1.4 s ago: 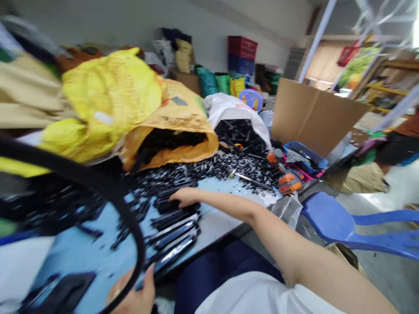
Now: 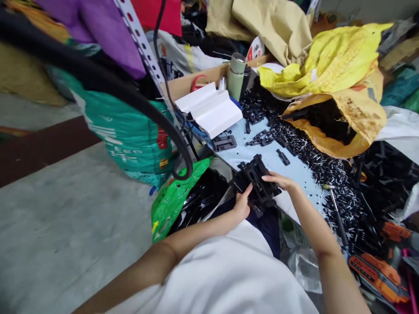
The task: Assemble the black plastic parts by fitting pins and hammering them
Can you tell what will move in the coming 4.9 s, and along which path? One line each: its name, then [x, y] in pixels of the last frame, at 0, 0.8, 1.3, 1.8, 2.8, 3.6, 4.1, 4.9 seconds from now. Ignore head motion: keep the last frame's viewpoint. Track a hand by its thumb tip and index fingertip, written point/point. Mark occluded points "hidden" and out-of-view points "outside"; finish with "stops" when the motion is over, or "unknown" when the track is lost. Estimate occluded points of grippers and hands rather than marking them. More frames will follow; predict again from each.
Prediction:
long black plastic housing: hidden hidden hidden hidden hidden [317, 160] [309, 174] [294, 205]
small black plastic link: hidden hidden hidden hidden hidden [301, 114] [289, 171] [290, 195]
left hand: [250, 182]/[248, 180] [224, 160]/[222, 148] [263, 108]/[257, 100] [264, 102]/[253, 99] [301, 113]/[295, 112] [304, 118]/[302, 117] [284, 170]/[287, 172] [289, 197]/[294, 191]
right hand: [259, 178]/[257, 178] [261, 171]/[264, 163] [279, 178]/[283, 170] [279, 208]/[281, 203] [283, 208]/[281, 204] [312, 158]/[315, 156] unknown

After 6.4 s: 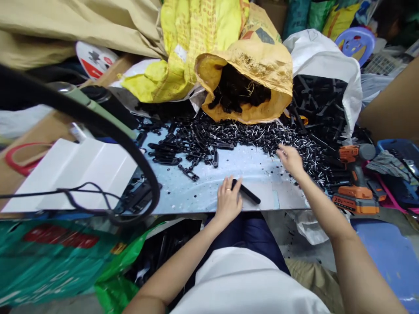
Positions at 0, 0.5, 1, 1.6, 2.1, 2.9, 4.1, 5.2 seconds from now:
long black plastic housing: [246, 192] [240, 190] [236, 191] [234, 192] [233, 194] [232, 193] [248, 189] [250, 192]
black T-shaped plastic lever: hidden hidden [313, 147] [259, 201] [256, 203] [255, 196] [276, 194] [276, 194]
left hand: [240, 193]/[244, 180] [237, 191]/[244, 184] [242, 192]/[245, 184] [247, 194]/[249, 188] [255, 212]/[250, 191] [255, 203]/[249, 191] [227, 180]/[232, 179] [234, 196]/[237, 185]
right hand: [277, 152]/[276, 147] [321, 140]/[321, 140] [317, 149]/[315, 149] [263, 201]/[266, 195] [255, 206]/[260, 201] [259, 198]/[262, 193] [290, 145]/[291, 140] [271, 155]/[268, 154]

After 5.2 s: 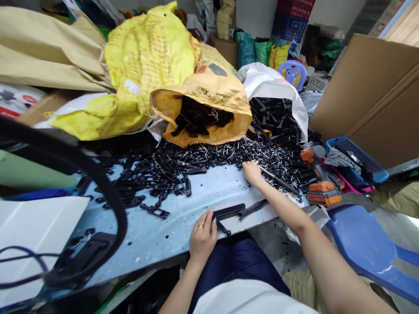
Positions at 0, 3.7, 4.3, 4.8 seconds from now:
long black plastic housing: [228, 211] [232, 214] [234, 248] [243, 240]
black T-shaped plastic lever: [254, 208] [247, 218] [248, 257] hidden
right hand: [244, 168]/[241, 168] [243, 222]/[254, 210] [250, 267]/[258, 238] [236, 213]/[222, 204]

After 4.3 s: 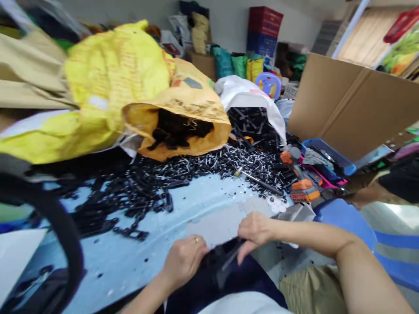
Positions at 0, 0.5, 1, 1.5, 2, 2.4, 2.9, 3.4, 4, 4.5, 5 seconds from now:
long black plastic housing: [219, 255] [225, 243] [204, 192] [194, 181] stops
long black plastic housing: hidden hidden hidden [242, 134] [225, 213] [226, 213] [224, 214] [216, 210] [216, 216] [205, 221] [200, 227]
small black plastic link: hidden hidden hidden hidden [172, 202] [175, 218] [208, 212] hidden hidden hidden hidden
black T-shaped plastic lever: hidden hidden hidden hidden hidden hidden hidden hidden hidden [236, 201] [230, 218]
left hand: [205, 249]/[205, 260] [224, 270]/[226, 228] [218, 197]/[205, 192] [167, 196]/[161, 197] [169, 214]/[167, 212] [171, 224]/[180, 217] [209, 213]/[211, 200] [206, 214]/[210, 201] [209, 225]/[222, 212] [207, 225]/[209, 215] [225, 224]/[217, 213]
right hand: [237, 270]/[245, 240] [220, 219]/[205, 212] [229, 139]/[232, 140] [234, 136]/[238, 133] [225, 219]/[220, 212] [229, 217]/[220, 210] [218, 205]/[211, 197] [216, 216]/[209, 199] [240, 140]/[240, 136] [240, 197]/[235, 194] [234, 221]/[235, 215]

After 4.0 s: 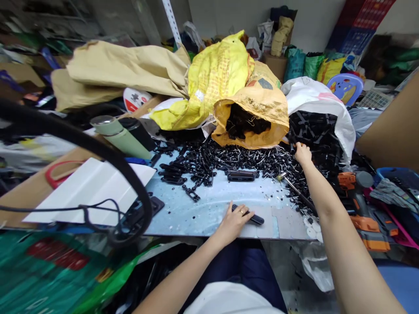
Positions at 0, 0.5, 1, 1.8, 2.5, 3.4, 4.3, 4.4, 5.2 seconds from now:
long black plastic housing: [249, 215] [238, 214] [234, 218] [250, 220] [250, 220] [250, 219] [265, 282] [260, 249] [236, 184]
black T-shaped plastic lever: hidden [271, 210] [260, 223] [271, 231] [278, 231] [266, 226] hidden hidden hidden
left hand: [241, 220]/[254, 214] [239, 218]/[243, 210] [254, 227]/[250, 212] [266, 182]/[268, 180] [230, 208]/[231, 204] [235, 226]/[244, 219] [240, 278]/[266, 257] [246, 259]/[262, 226] [210, 168]/[205, 169]
right hand: [293, 149]/[293, 146] [275, 207]/[271, 202] [263, 228]/[265, 223] [275, 233]/[276, 226] [288, 175]/[286, 175] [266, 222]/[261, 223] [249, 248]/[240, 235] [244, 211]/[239, 200] [242, 161]/[241, 155]

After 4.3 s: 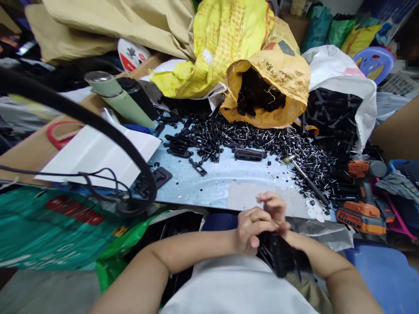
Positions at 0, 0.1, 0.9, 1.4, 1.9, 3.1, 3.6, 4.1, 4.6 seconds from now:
long black plastic housing: [275, 250] [270, 223] [245, 162] stops
long black plastic housing: hidden hidden [262, 134] [263, 180] [264, 183] [252, 195] [248, 192] [243, 193] [242, 192]
small black plastic link: hidden hidden [202, 152] [245, 168] [247, 180] hidden hidden hidden hidden
black T-shaped plastic lever: hidden hidden hidden hidden hidden hidden hidden [278, 182] [264, 207]
left hand: [254, 245]/[274, 230] [257, 230]/[271, 204] [218, 143]/[213, 144] [241, 169]/[246, 161] [248, 179]/[254, 170] [241, 186]/[242, 175] [247, 193]/[256, 188] [253, 177]/[254, 172] [259, 198]/[257, 183]
right hand: [258, 221]/[248, 209] [254, 188]/[249, 178] [256, 139]/[255, 131] [263, 174]/[259, 166] [266, 176]/[257, 164] [260, 176]/[259, 164] [320, 134]/[316, 138] [298, 183]/[298, 183] [266, 210]/[267, 206]

